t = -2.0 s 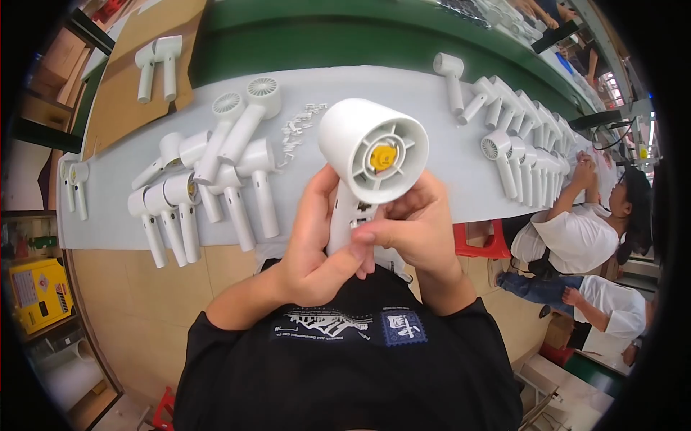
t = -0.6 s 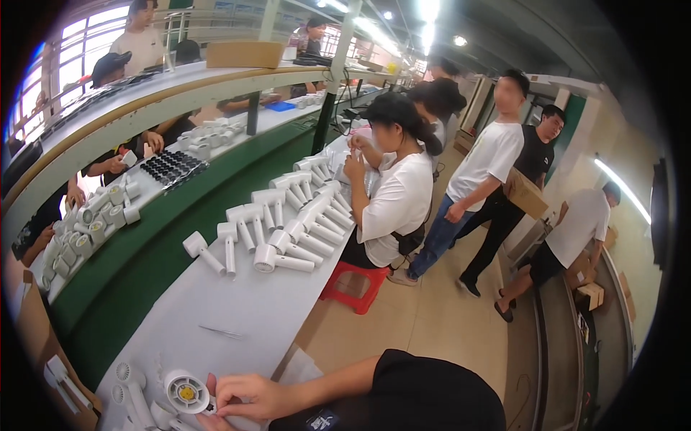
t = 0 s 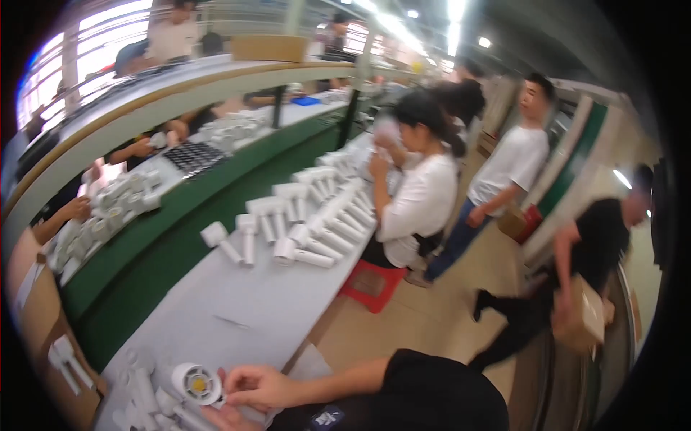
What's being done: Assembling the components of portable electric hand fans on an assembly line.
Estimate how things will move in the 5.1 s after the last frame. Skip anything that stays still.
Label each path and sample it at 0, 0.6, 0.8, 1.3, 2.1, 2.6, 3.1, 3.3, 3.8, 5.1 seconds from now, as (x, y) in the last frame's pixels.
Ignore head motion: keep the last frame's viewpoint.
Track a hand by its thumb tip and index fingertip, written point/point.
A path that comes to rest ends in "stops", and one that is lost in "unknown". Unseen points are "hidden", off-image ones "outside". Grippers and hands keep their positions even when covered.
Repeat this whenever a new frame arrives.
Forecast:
white hand fan with yellow motor: (201, 392) (206, 397) (199, 394) (179, 398) (187, 399) (196, 402) (197, 401) (198, 400) (201, 397) (224, 380)
small white plastic switch cap: hidden hidden hidden (216, 407) (227, 410) (236, 413) (236, 414) (238, 414) (235, 412) hidden
left hand: (228, 404)/(214, 378) (232, 401)/(207, 388) (231, 406)/(203, 389) (211, 414)/(180, 380) (229, 413)/(190, 389) (237, 412)/(196, 393) (238, 418)/(203, 388) (237, 419)/(202, 387) (235, 416)/(207, 389) (231, 399)/(224, 379)
right hand: (232, 396)/(234, 395) (239, 396)/(237, 395) (236, 395)/(237, 396) (225, 408)/(217, 399) (237, 409)/(227, 403) (242, 407)/(235, 401) (244, 412)/(237, 404) (247, 414)/(237, 404) (243, 408)/(235, 404) (247, 399)/(244, 392)

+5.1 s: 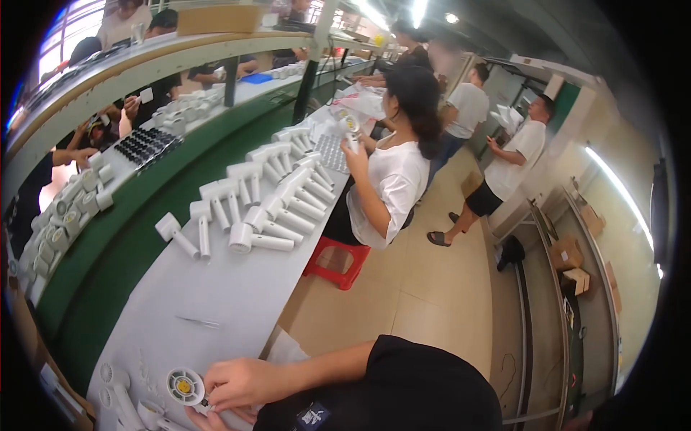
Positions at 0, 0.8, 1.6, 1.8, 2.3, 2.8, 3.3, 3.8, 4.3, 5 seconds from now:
white hand fan with yellow motor: (192, 395) (196, 397) (174, 416) outside hidden hidden hidden hidden hidden hidden
white hand fan with yellow motor: (175, 234) (175, 234) (175, 234) (175, 234) (175, 234) (175, 234) (165, 242) (144, 375) hidden hidden
left hand: (207, 408)/(196, 387) (212, 411)/(201, 389) (196, 429)/(168, 414) outside unknown
right hand: (223, 407)/(218, 400) (226, 411)/(224, 407) (202, 413)/(199, 413) (200, 350)/(192, 346) (221, 253)/(215, 238) (207, 253)/(216, 243) (184, 249)/(187, 247) (200, 406)/(186, 396) (171, 372)/(164, 359) (157, 344)/(151, 335)

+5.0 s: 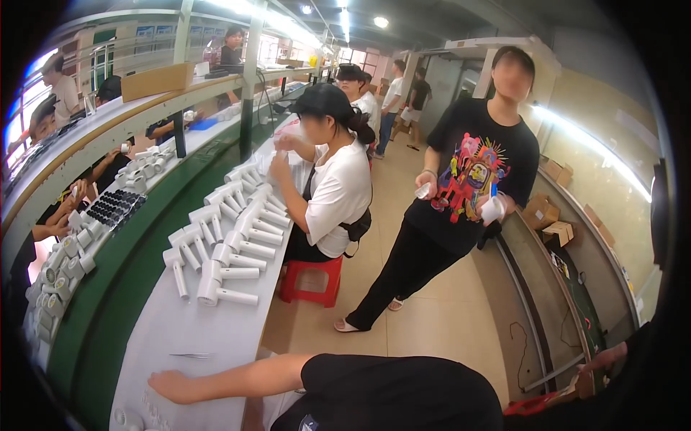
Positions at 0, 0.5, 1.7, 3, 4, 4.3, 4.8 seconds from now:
small white plastic switch cap: hidden hidden (172, 394) (203, 423) outside (235, 425) (247, 427)
left hand: outside outside outside outside/(196, 428) unknown
right hand: (162, 389)/(155, 382) (163, 382)/(161, 380) (175, 393)/(172, 389) (208, 419)/(197, 419) outside (239, 424)/(236, 424) (252, 426)/(249, 426)

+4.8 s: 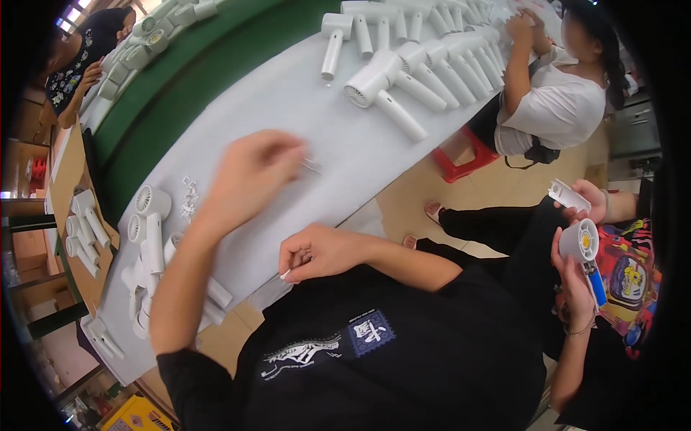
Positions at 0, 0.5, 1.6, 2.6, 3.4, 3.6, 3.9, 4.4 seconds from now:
white hand fan with yellow motor: (380, 97) (358, 101) (225, 252) (219, 274) (222, 273) (223, 274) (225, 270) (227, 275)
small white plastic switch cap: (286, 275) (309, 279) (243, 278) (246, 299) (247, 297) (249, 298) hidden hidden
left hand: (298, 152)/(299, 150) (384, 113)/(382, 126) (262, 287)/(251, 246) (255, 314)/(255, 248) (252, 308)/(256, 250) (251, 312)/(260, 256) (248, 292)/(259, 261) (245, 296)/(268, 273)
right hand: (292, 278)/(290, 274) (314, 283)/(313, 280) (253, 275)/(247, 271) (258, 302)/(253, 286) (255, 295)/(251, 281) (259, 299)/(254, 284) (254, 286)/(250, 266) (255, 288)/(252, 284)

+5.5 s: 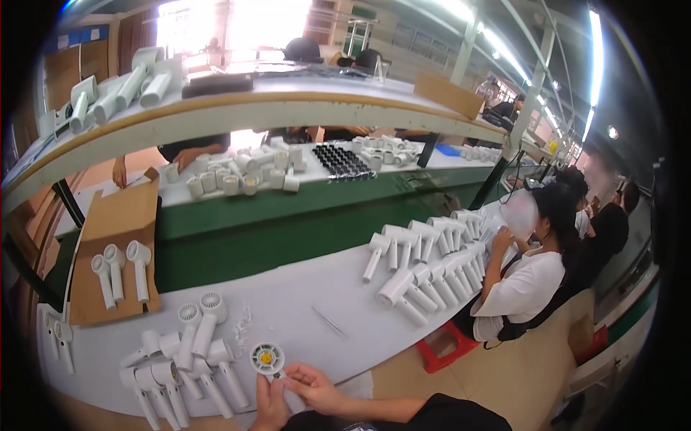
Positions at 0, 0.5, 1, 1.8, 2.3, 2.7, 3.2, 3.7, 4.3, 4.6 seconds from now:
white hand fan with yellow motor: (272, 372) (231, 359) (102, 262) (127, 270) stops
white hand fan with yellow motor: (399, 297) (399, 297) (404, 292) (337, 313) (209, 374) (246, 347) (243, 352) (241, 358) (265, 365) (265, 364)
small white plastic switch cap: (271, 329) (271, 329) (271, 329) (271, 329) (271, 329) (283, 352) (290, 369) (290, 377) (279, 380) (279, 380)
left hand: (277, 380)/(276, 366) (231, 373)/(226, 359) (111, 275)/(102, 268) (193, 314)/(192, 305) (228, 387)/(220, 368) (267, 366)/(255, 345) (286, 376)/(260, 347) (286, 382)/(261, 350) (293, 391)/(281, 362) (294, 391)/(283, 363)
right hand: (286, 382)/(278, 374) (291, 379)/(280, 358) (412, 309)/(419, 295) (339, 344)/(343, 335) (279, 323)/(281, 319) (290, 359)/(285, 346) (297, 372)/(292, 365) (302, 382)/(295, 372) (291, 385)/(286, 376) (293, 383)/(286, 374)

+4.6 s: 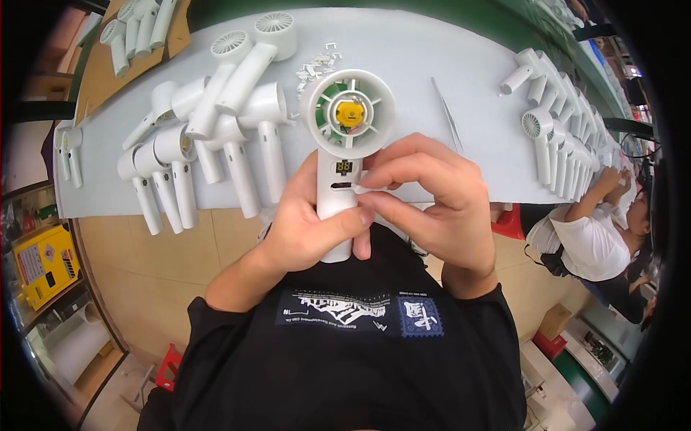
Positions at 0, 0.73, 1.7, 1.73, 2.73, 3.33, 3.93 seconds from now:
white hand fan with yellow motor: (344, 149) (356, 155) (368, 175) (368, 176) (368, 189) (337, 174) (346, 189)
small white plastic switch cap: (360, 189) (359, 204) (365, 223) (367, 223) (359, 240) (349, 217) hidden
left hand: (369, 211)/(367, 152) (373, 232)/(375, 150) (376, 249)/(382, 181) (377, 251)/(382, 183) (358, 237)/(383, 185) (350, 229)/(365, 154) (355, 246)/(366, 159)
right hand: (376, 198)/(375, 179) (357, 215)/(371, 208) (373, 233)/(377, 219) (373, 237)/(378, 222) (362, 240)/(384, 206) (363, 221)/(361, 188) (360, 234)/(347, 204)

